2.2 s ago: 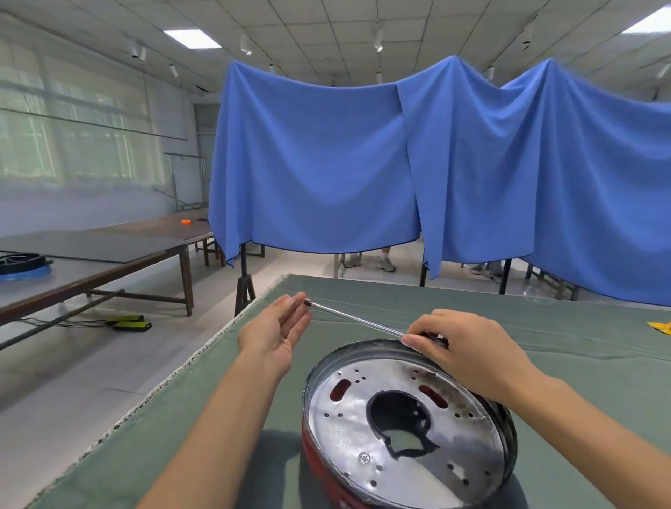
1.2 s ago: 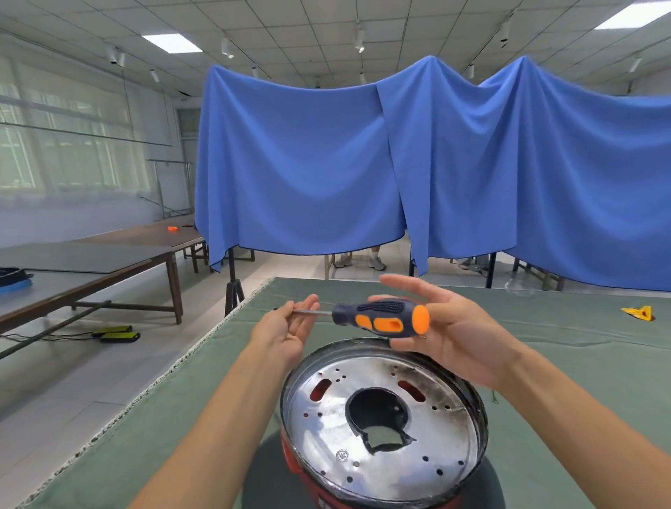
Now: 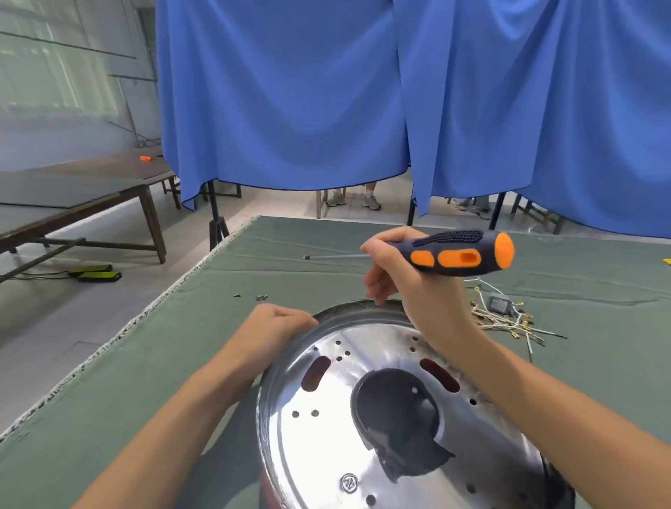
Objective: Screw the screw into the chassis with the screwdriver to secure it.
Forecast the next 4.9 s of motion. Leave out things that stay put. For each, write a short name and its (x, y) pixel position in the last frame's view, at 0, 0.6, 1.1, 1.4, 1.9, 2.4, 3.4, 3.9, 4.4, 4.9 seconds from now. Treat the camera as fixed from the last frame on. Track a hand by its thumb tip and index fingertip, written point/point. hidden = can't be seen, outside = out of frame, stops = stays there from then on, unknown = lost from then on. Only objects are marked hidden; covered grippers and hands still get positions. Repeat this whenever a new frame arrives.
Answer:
black and orange screwdriver: (407, 256) (401, 284) (407, 273) (436, 250) (445, 239) (432, 239) (328, 195) (336, 196) (328, 205) (316, 210)
round metal chassis with red base: (404, 425) (403, 422) (405, 423) (410, 424) (409, 421) (408, 418) (408, 413) (406, 402) stops
small screw: (306, 257) (310, 274) (310, 283) (308, 308) (319, 345) (314, 354) (309, 358) (309, 357) (306, 357) (301, 356)
left hand: (316, 325)/(293, 348) (301, 326)/(304, 348) (298, 328)/(332, 327) (299, 329)/(332, 333) (298, 328)/(329, 330) (296, 329)/(326, 325) (298, 318)/(320, 314) (332, 288)/(336, 289) (334, 295)/(332, 290) (326, 297)/(330, 297)
right hand: (369, 246)/(368, 253) (364, 279)/(362, 283) (370, 261)/(390, 267) (390, 237)/(413, 259) (405, 244)/(425, 259) (395, 247)/(416, 263) (276, 182)/(308, 232) (288, 161)/(323, 215) (275, 151)/(333, 146) (257, 159)/(313, 146)

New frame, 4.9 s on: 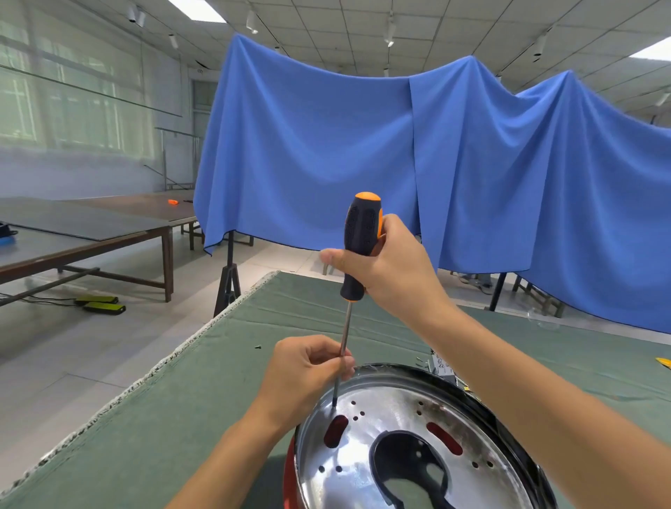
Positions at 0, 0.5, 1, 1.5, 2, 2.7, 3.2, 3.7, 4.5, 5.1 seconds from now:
black and orange screwdriver: (353, 287) (356, 287) (348, 287) (352, 288) (360, 290) (360, 290) (358, 293) (365, 297) (372, 302) (376, 299)
left hand: (350, 360)/(354, 360) (349, 363)/(352, 361) (347, 363)/(354, 364) (345, 368)/(355, 367) (348, 372)/(356, 364) (347, 381)/(359, 366) (308, 404)/(342, 394) (311, 398)/(343, 388) (319, 394)/(344, 391) (322, 394)/(344, 391)
right hand: (318, 248)/(358, 241) (323, 239)/(356, 240) (319, 251)/(346, 237) (329, 262)/(344, 250) (336, 260)/(355, 256) (339, 227)/(359, 199) (349, 227)/(343, 215) (345, 226)/(379, 235) (357, 241)/(394, 247) (364, 226)/(405, 237)

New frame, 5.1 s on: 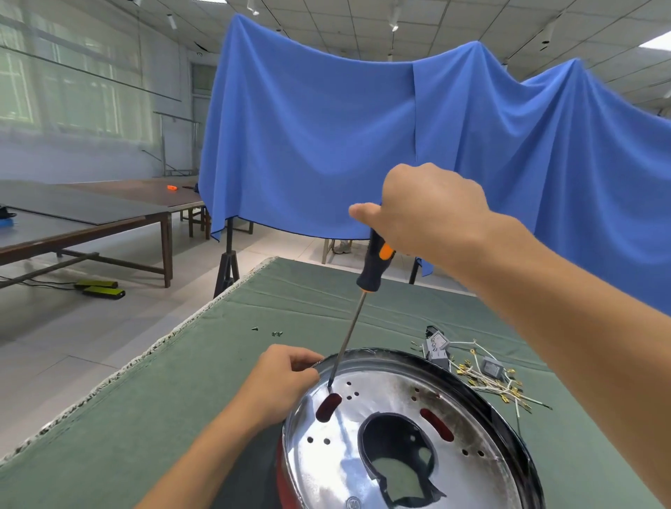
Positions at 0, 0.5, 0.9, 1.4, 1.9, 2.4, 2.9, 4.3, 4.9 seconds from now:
black and orange screwdriver: (370, 278) (357, 277) (357, 279) (358, 276) (367, 280) (358, 270) (352, 259) (375, 342) (376, 342)
left hand: (317, 372)/(338, 369) (312, 372)/(337, 371) (314, 373)/(338, 371) (308, 390)/(341, 350) (310, 383)/(345, 347) (305, 382)/(343, 344) (327, 397)/(343, 348) (270, 332)/(277, 339) (280, 315)/(285, 320)
right hand: (360, 206)/(401, 216) (349, 225)/(358, 219) (343, 228)/(365, 219) (353, 217)/(373, 226) (367, 216)/(390, 226) (356, 208)/(375, 220) (345, 188)/(367, 199) (387, 350)/(400, 338) (390, 351)/(399, 342)

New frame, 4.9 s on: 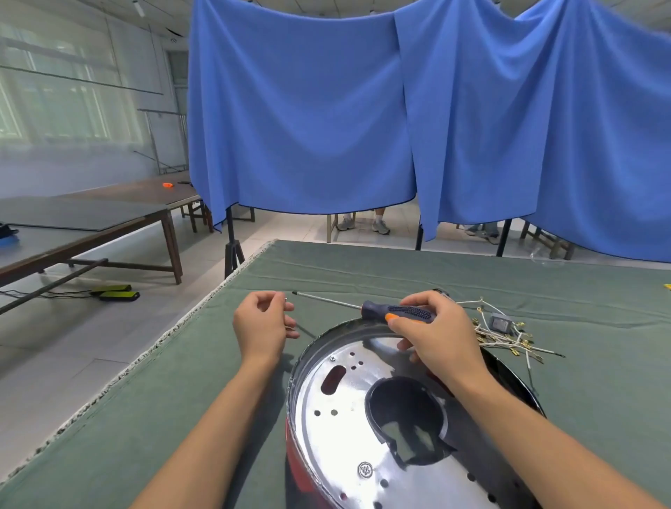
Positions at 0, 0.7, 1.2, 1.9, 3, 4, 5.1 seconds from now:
black and orange screwdriver: (375, 311) (368, 314) (366, 310) (387, 292) (537, 300) (473, 294) (465, 302)
round metal chassis with red base: (411, 418) (411, 418) (411, 418) (411, 418) (410, 416) (407, 447) (401, 457)
small screw: hidden (263, 310) (259, 302) (274, 297) (427, 276) (387, 298) (382, 309)
left hand: (278, 295)/(283, 299) (259, 311)/(264, 308) (261, 301)/(266, 300) (276, 295)/(286, 293) (412, 357)/(410, 322) (388, 381)/(391, 338) (381, 364)/(355, 360)
right hand: (390, 318)/(399, 307) (406, 293)/(405, 309) (405, 286)/(402, 308) (408, 285)/(406, 278) (507, 278)/(512, 287) (445, 283)/(450, 286) (438, 293)/(444, 296)

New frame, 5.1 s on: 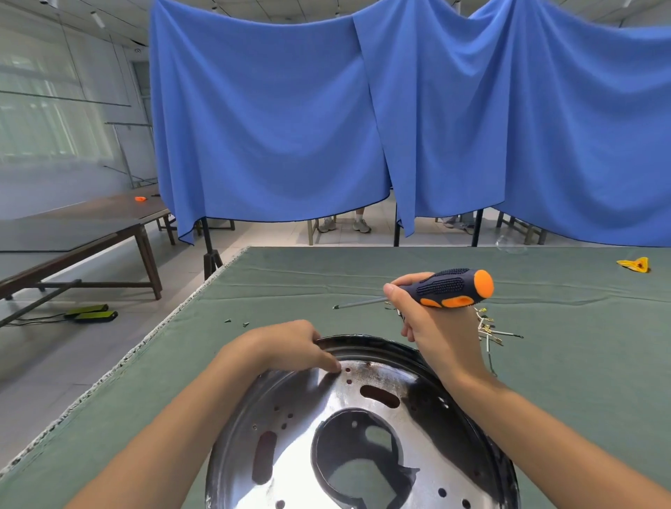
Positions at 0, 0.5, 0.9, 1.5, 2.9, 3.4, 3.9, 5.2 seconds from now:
black and orange screwdriver: (414, 294) (425, 256) (388, 255) (347, 258) (327, 273) (369, 268) (348, 279) (349, 279)
round metal chassis with red base: (361, 449) (364, 416) (358, 365) (339, 340) (329, 346) (353, 337) (374, 344) (365, 343)
small screw: (335, 307) (329, 262) (312, 231) (271, 229) (247, 243) (265, 268) (234, 267) (226, 265)
left hand: (344, 361)/(322, 359) (322, 328)/(304, 340) (285, 317)/(278, 334) (266, 323)/(276, 315) (265, 315)/(267, 292) (302, 368)/(302, 306) (303, 336)/(315, 305) (297, 316)/(317, 291)
right hand: (389, 287)/(395, 289) (397, 244)/(401, 247) (364, 248)/(373, 242) (323, 250)/(329, 240) (302, 265)/(308, 256) (346, 256)/(348, 258) (322, 269)/(325, 268) (323, 267)/(324, 270)

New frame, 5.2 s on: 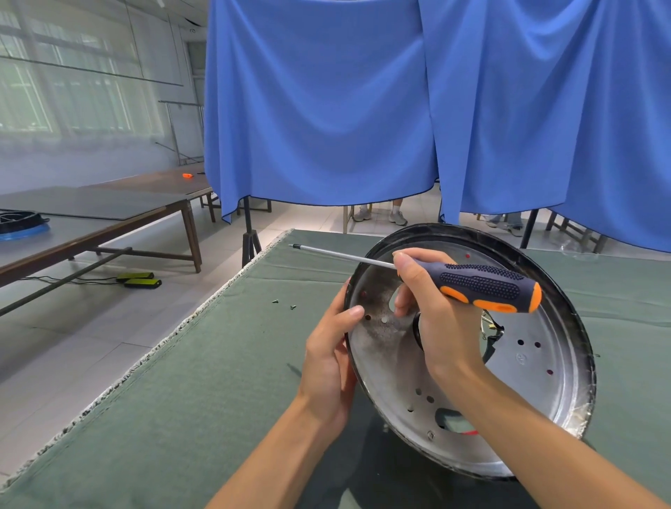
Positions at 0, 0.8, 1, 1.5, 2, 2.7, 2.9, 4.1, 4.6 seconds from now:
black and orange screwdriver: (426, 273) (417, 278) (418, 277) (416, 276) (476, 245) (471, 247) (470, 247) (469, 249) (438, 234)
round metal chassis with red base: (468, 349) (464, 349) (466, 350) (465, 350) (443, 338) (432, 335) (432, 335) (431, 335) (427, 333)
small screw: (296, 246) (286, 259) (290, 256) (291, 259) (320, 250) (338, 294) (337, 297) (337, 300) (332, 305)
left hand: (364, 307)/(382, 282) (358, 326)/(374, 290) (360, 319)/(375, 289) (360, 321)/(377, 291) (349, 327)/(359, 312) (337, 324)/(350, 305) (338, 325)/(349, 305) (338, 329)/(349, 318) (341, 327)/(352, 303)
right hand: (399, 258)/(397, 260) (389, 262)/(387, 265) (391, 262)/(388, 264) (392, 260)/(389, 262) (438, 220)/(439, 239) (435, 234)/(440, 245) (433, 235)/(438, 246) (431, 237)/(442, 252) (404, 228)/(424, 251)

